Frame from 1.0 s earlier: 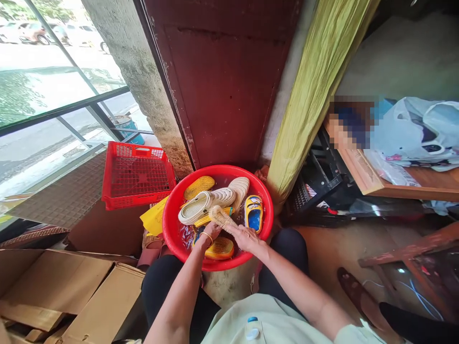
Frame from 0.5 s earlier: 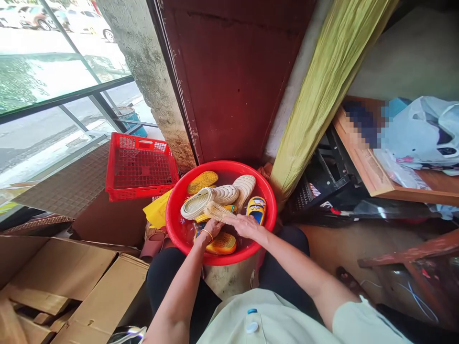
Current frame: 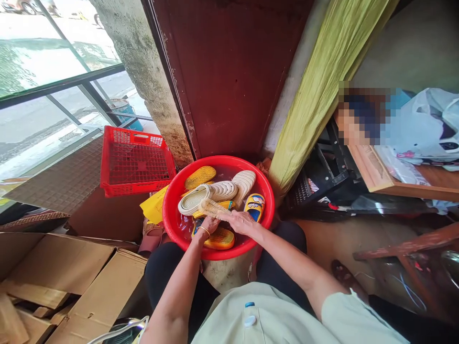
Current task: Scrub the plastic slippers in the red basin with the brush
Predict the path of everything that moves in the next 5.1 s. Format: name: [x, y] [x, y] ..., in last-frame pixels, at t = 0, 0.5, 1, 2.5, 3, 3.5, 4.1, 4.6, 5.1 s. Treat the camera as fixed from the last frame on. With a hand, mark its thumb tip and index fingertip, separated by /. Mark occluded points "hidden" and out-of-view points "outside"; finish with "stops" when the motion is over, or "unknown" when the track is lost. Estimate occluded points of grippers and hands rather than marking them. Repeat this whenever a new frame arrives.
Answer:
wooden scrub brush: [214, 209] [220, 206] hidden [241, 194] [253, 196] [250, 198] [241, 192] [224, 199] [228, 193]
yellow slipper with teal insole: [214, 209] [210, 214] [211, 211] [204, 188] hidden hidden [206, 178] stops
cream plastic clog: [207, 196] [207, 196] [207, 196] [207, 196] [207, 196] [207, 196] [205, 197] [202, 204] [206, 206]
left hand: [227, 217]/[226, 217] [228, 221]/[228, 219] [227, 219]/[227, 219] [193, 178]/[204, 175] unknown

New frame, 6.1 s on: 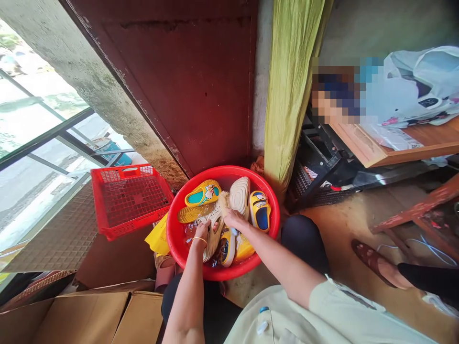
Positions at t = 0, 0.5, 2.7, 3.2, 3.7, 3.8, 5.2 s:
wooden scrub brush: [224, 209] [219, 219] [223, 217] [220, 218] [244, 209] [243, 211] hidden
cream plastic clog: hidden hidden [219, 233] [219, 231] [219, 228] [219, 228] [209, 228]

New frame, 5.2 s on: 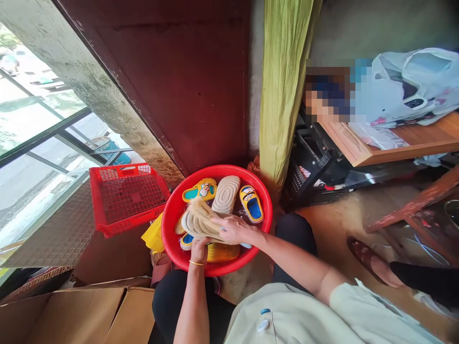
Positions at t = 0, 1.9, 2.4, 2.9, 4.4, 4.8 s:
wooden scrub brush: hidden [238, 197] [242, 194] [241, 193] [247, 183] [246, 184]
cream plastic clog: [202, 225] hidden hidden [199, 194] [193, 200] [193, 200]

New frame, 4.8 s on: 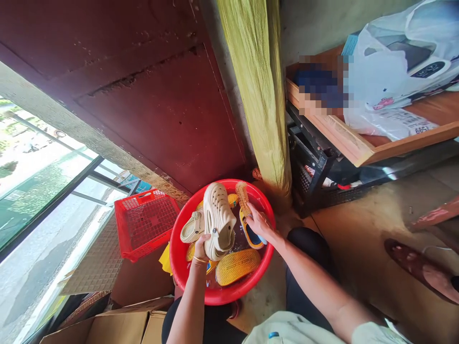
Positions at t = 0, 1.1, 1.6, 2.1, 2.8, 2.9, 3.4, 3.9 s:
wooden scrub brush: [243, 199] [242, 201] [208, 223] [230, 216] [228, 212] [222, 228] [236, 210] [214, 231]
cream plastic clog: [218, 220] [207, 219] [210, 233] [222, 229] [222, 229] [223, 229] [224, 235] [226, 237]
left hand: [209, 234]/[214, 224] [198, 221]/[212, 211] [218, 248]/[201, 235] [230, 251]/[215, 235] [231, 252]/[209, 238] [231, 252]/[208, 238] [217, 245]/[207, 241] [212, 246]/[217, 246]
right hand: [249, 218]/[247, 203] [249, 220]/[247, 205] [226, 240]/[217, 228] [244, 233]/[236, 222] [239, 230]/[232, 220] [238, 242]/[229, 230] [242, 221]/[239, 212] [233, 245]/[225, 233]

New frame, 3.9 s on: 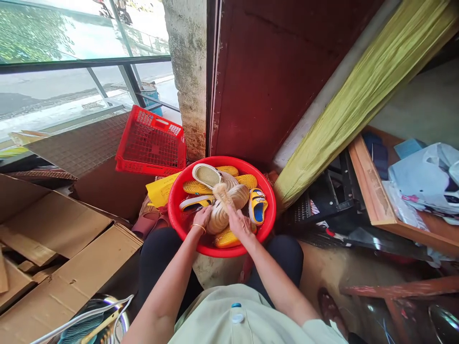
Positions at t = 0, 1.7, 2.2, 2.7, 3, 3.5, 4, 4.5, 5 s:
wooden scrub brush: [223, 197] [246, 191] [249, 195] [243, 201] [239, 205] [248, 191] [260, 185] [255, 186] [260, 185]
cream plastic clog: [227, 208] [225, 210] [232, 212] [224, 213] [225, 214] [231, 210] [233, 191] [235, 169] [229, 174]
left hand: [213, 207]/[214, 210] [213, 202]/[220, 206] [227, 213]/[219, 197] [223, 221]/[222, 202] [225, 220]/[224, 198] [227, 217]/[224, 194] unknown
right hand: [233, 218]/[230, 205] [247, 211]/[245, 201] [250, 211]/[246, 202] unknown

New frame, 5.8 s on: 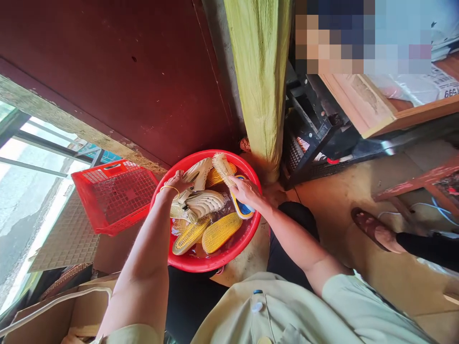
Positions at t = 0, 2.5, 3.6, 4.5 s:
wooden scrub brush: [224, 169] [197, 198] [211, 190] [215, 171]
yellow slipper with green charm: [222, 232] [188, 224] [186, 228] [192, 213]
left hand: [193, 183]/[184, 172] [198, 215]/[208, 205] [178, 222]/[204, 211] [195, 214]/[189, 196]
right hand: [233, 188]/[229, 177] [221, 216]/[211, 206] [224, 207]/[215, 197] [227, 191]/[221, 180]

